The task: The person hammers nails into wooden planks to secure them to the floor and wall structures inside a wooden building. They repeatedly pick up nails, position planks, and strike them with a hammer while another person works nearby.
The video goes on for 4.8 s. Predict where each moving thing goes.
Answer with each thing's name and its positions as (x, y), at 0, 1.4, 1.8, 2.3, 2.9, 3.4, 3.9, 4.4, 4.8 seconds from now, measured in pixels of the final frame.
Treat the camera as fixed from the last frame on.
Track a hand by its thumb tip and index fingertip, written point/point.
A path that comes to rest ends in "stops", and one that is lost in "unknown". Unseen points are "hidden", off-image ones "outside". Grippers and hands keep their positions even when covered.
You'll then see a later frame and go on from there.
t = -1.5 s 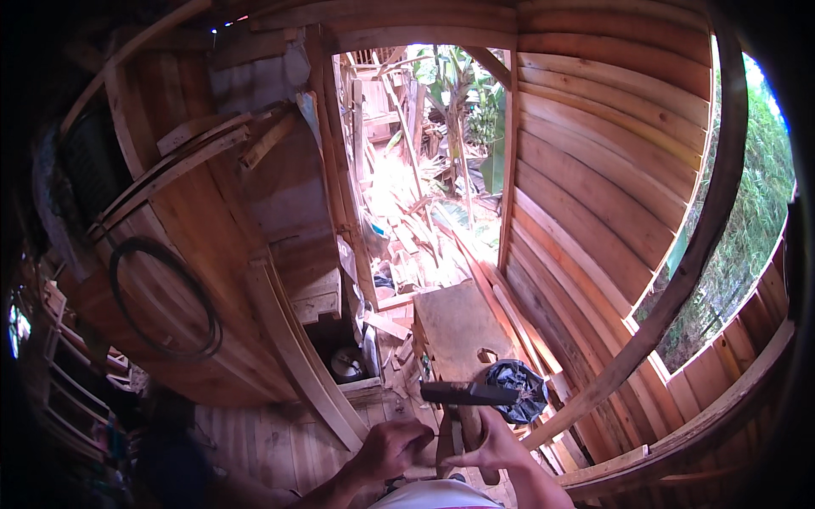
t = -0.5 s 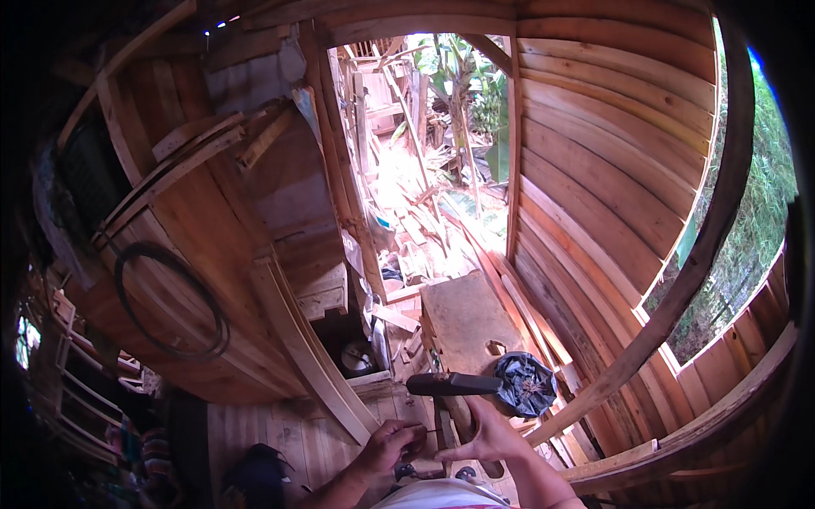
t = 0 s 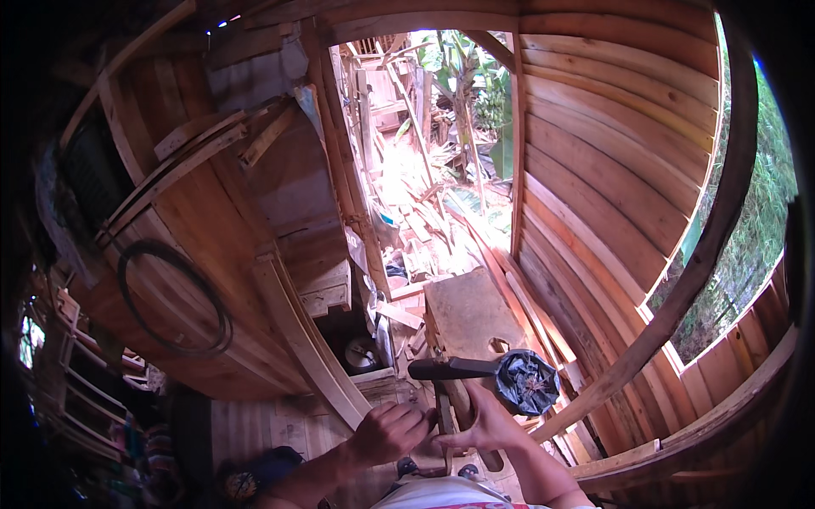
hammer with dark head and wooden handle: (456, 383) (442, 368) (429, 371) (434, 367) (440, 375) (467, 364) (464, 430) (438, 452) (432, 453)
short tapered wooden plank: (444, 415) (433, 407) (423, 398) (428, 407) (427, 419) (434, 418) (411, 411) (432, 406) (439, 405)
left hand: (418, 427)/(425, 419) (425, 424)/(419, 414) (404, 411)/(414, 402) (360, 407)/(369, 393) (431, 422)/(440, 418) (433, 421)/(439, 417) (401, 409)/(411, 409) (429, 429)/(438, 422) (432, 433)/(447, 420)
right hand: (438, 442)/(446, 376) (427, 430)/(430, 369) (421, 426)/(426, 363) (419, 428)/(422, 363) (426, 436)/(430, 375) (443, 415)/(456, 370) (440, 434)/(434, 421) (447, 445)/(433, 424) (459, 442)/(441, 432)

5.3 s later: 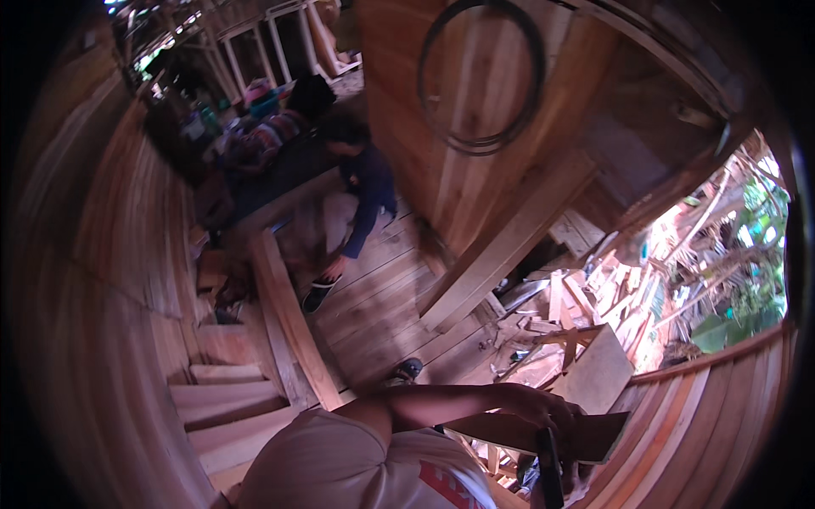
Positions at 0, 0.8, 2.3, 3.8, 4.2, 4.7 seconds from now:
hammer with dark head and wooden handle: (549, 468) (508, 469) (544, 477) (427, 479) (427, 479) (440, 472)
short tapered wooden plank: (528, 433) (507, 360) (459, 358) (344, 328) (377, 287) (439, 248)
left hand: (564, 426)/(570, 427) (524, 325)/(534, 335) (480, 324)/(487, 341) (289, 305)/(322, 242) (372, 249)/(376, 178) (469, 182)/(451, 134)
right hand: (549, 459)/(557, 459) (506, 455)/(514, 448) (525, 468)/(526, 471) (412, 489)/(414, 493) (409, 484)/(409, 490) (425, 480)/(423, 484)

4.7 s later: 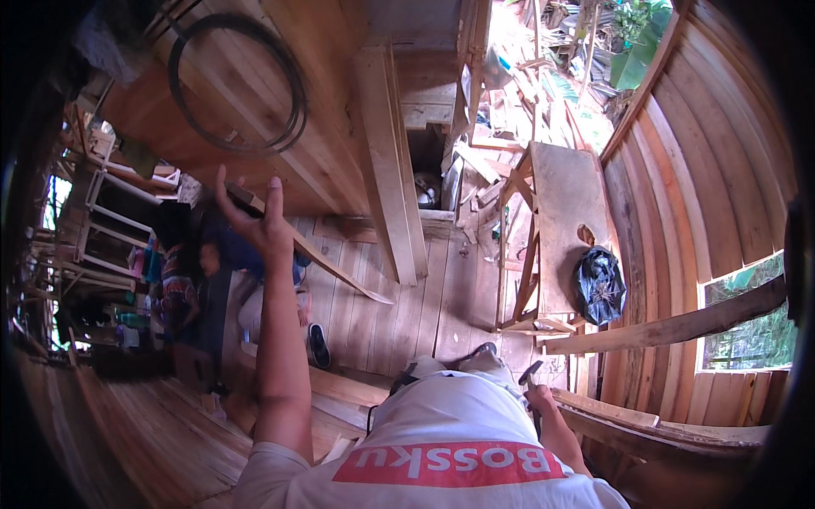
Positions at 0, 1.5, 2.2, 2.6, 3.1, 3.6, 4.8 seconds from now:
hammer with dark head and wooden handle: (531, 377) (470, 393) (464, 396) (461, 396) (470, 402) (442, 425) (443, 398)
left hand: (272, 181)/(226, 167) (362, 52)/(343, 44) (362, 44)/(350, 36) (380, 58)/(373, 53) (572, 356)/(573, 366) outside (690, 392)/(632, 427)
right hand: (527, 394)/(530, 397) (456, 401)/(450, 407) (449, 402)/(443, 409) (445, 403)/(439, 405) (455, 407)/(450, 408) (426, 424)/(421, 421) (411, 398)/(417, 393)

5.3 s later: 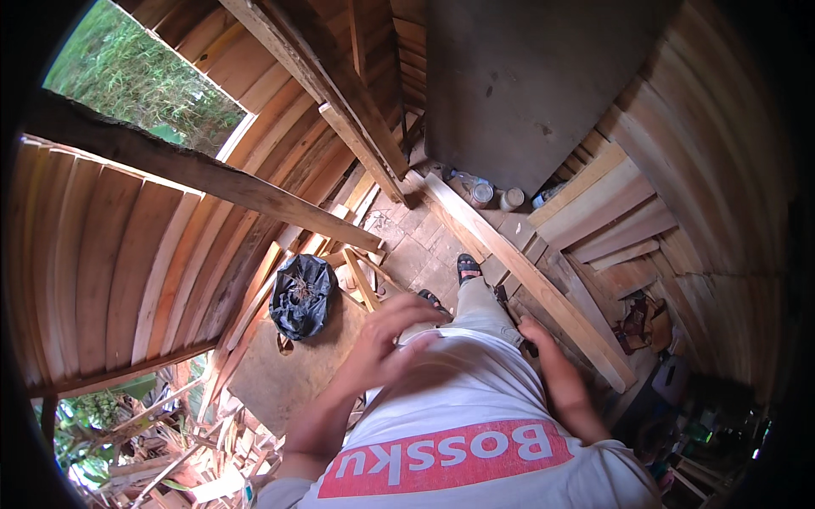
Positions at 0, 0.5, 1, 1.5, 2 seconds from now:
hammer with dark head and wooden handle: (508, 308) (514, 301) (492, 228) (450, 178) (359, 223)
left hand: (441, 331)/(440, 325) (350, 319)/(352, 328) (365, 285)/(360, 283) (365, 258)/(365, 263) (370, 277)/(374, 280)
right hand: (519, 327)/(521, 323) (519, 306)/(519, 311) (505, 251)/(506, 256) (462, 196)/(464, 203) (401, 215)/(405, 216)

